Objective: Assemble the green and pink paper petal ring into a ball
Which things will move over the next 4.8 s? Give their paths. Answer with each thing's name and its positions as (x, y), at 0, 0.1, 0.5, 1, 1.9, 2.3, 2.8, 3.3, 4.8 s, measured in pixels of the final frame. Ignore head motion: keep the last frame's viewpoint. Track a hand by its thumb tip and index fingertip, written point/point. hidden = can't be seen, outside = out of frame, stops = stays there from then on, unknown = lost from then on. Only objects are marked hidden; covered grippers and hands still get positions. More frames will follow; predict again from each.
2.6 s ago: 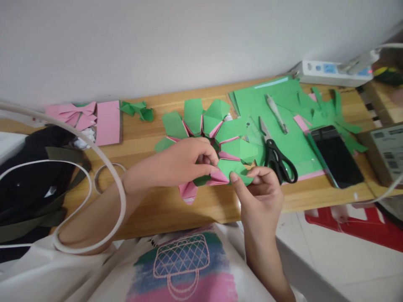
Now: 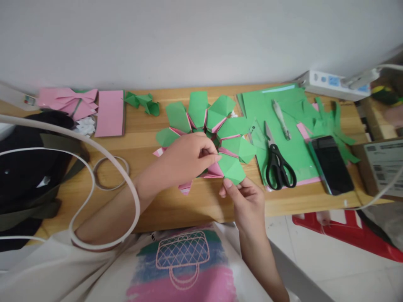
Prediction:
folded green paper petal: (152, 107) (152, 107) (152, 107) (152, 107) (152, 107) (152, 107) (150, 104) (156, 168) (173, 162)
right hand: (224, 179)/(224, 189) (224, 179)/(223, 189) (230, 175)/(222, 188) (217, 175)/(218, 183) (241, 179)/(225, 192) (202, 184)/(203, 176) (201, 197)/(201, 206) unknown

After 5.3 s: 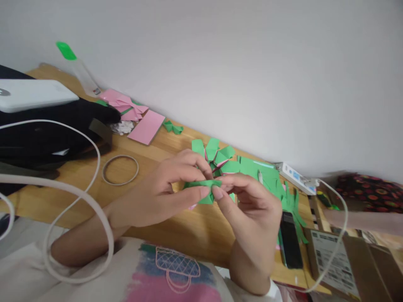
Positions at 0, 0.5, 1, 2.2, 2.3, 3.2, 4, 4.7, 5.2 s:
folded green paper petal: (205, 191) (199, 193) (196, 200) (204, 195) (202, 198) (165, 188) hidden hidden (160, 194)
thin roll of double-sided tape: (120, 169) (120, 169) (120, 169) (120, 169) (120, 169) (118, 171) (154, 226) (158, 205) (159, 196)
black-handled scissors: (252, 219) (252, 219) (252, 219) (252, 219) (252, 219) (252, 219) (251, 218) (250, 217) (276, 223)
left hand: (210, 188)/(201, 204) (205, 185)/(211, 198) (204, 181)/(208, 205) (208, 179)/(202, 195) (207, 182)/(202, 197) (127, 181)/(125, 184) (143, 237)/(156, 227) (158, 209)/(167, 195) (169, 192)/(175, 166)
right hand: (215, 189)/(216, 183) (221, 195)/(212, 195) unknown

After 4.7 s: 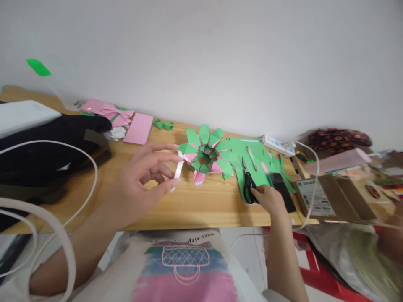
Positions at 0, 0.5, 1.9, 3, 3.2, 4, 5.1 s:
folded green paper petal: hidden (170, 179) (170, 179) (170, 179) (170, 179) (171, 178) (183, 177)
thin roll of double-sided tape: (178, 173) (176, 166) (180, 158) (129, 166) (125, 167) stops
black-handled scissors: (249, 182) (268, 177) (241, 177) (251, 178) (242, 171) stops
small white piece of tape: hidden hidden hidden hidden (172, 168) (203, 171) (207, 156)
left hand: (177, 179)/(182, 165) (183, 163)/(181, 146) (196, 157)/(200, 139) (148, 171)/(153, 162) (152, 178)/(169, 165) (171, 185)/(167, 178) (179, 180)/(177, 185)
right hand: (252, 187)/(253, 190) (268, 180)/(263, 183) (244, 194)/(249, 197) (253, 184)/(256, 187) (230, 182)/(226, 184) (205, 181)/(201, 180) (204, 172)/(203, 164)

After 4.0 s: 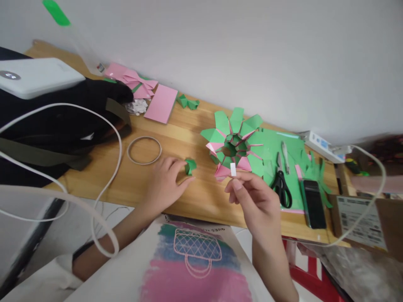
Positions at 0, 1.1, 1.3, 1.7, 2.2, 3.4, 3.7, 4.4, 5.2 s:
folded green paper petal: (190, 166) (207, 172) (217, 177) (221, 158) (229, 160) (242, 163) (241, 163) (235, 173) (235, 164)
small white piece of tape: (233, 169) (244, 154) (243, 147) (254, 140) (256, 133) (289, 140) (298, 155) (282, 146) (231, 171)
left hand: (189, 173)/(186, 165) (202, 175)/(199, 180) (211, 177)/(208, 184) (215, 166)/(217, 172) (229, 180)/(232, 179) (242, 178)/(237, 190) (241, 177)/(243, 190) (232, 180)/(242, 195) (230, 175)/(234, 194)
right hand: (234, 182)/(229, 181) (236, 172)/(237, 163) (232, 170)/(237, 156) (236, 169)/(245, 149) (238, 163)/(249, 141) (251, 174)/(281, 145) (247, 181)/(284, 157) (242, 181)/(271, 147) (238, 177)/(236, 192)

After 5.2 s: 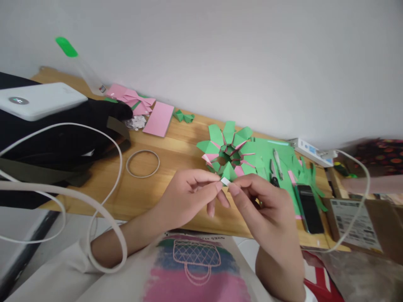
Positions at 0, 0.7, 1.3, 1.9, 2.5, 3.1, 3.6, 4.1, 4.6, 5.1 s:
folded green paper petal: (228, 174) (224, 172) (209, 152) (227, 158) (228, 161) (232, 169) (228, 179) (230, 172) (231, 177) (232, 174)
small white piece of tape: (225, 181) (222, 182) (205, 163) (213, 167) (223, 171) (229, 179) (231, 188) (230, 182) (231, 187) hidden
left hand: (224, 185)/(228, 202) (220, 185)/(220, 203) (201, 161)/(205, 186) (223, 165)/(218, 193) (220, 170)/(219, 181) (202, 170)/(211, 167) (218, 183)/(228, 188) (219, 186)/(229, 181) (219, 189)/(228, 184) (214, 187)/(230, 186)
right hand: (230, 187)/(230, 200) (225, 186)/(226, 199) (219, 183)/(221, 195) (226, 167)/(225, 181) (230, 169)/(229, 177) (239, 170)/(236, 185) (238, 171)/(232, 186) (231, 187)/(229, 182) (233, 186)/(231, 191) (229, 188)/(225, 189)

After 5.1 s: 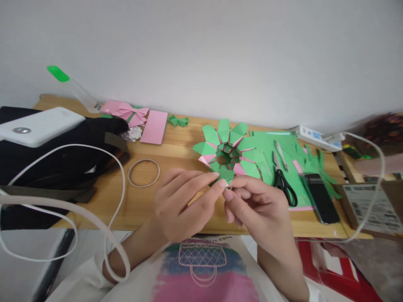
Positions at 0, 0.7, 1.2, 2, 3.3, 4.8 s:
folded green paper petal: (225, 175) (227, 178) (227, 180) (227, 183) (216, 171) (215, 168)
left hand: (209, 190)/(225, 188) (216, 188)/(227, 186) (213, 196)/(225, 187) (217, 191)/(222, 190) (172, 152)/(178, 153) (124, 132)/(124, 128)
right hand: (223, 189)/(220, 191) (224, 193)/(223, 203) (225, 195)/(221, 202) (224, 198)/(222, 204) (219, 175)/(217, 186) (220, 174)/(220, 188)

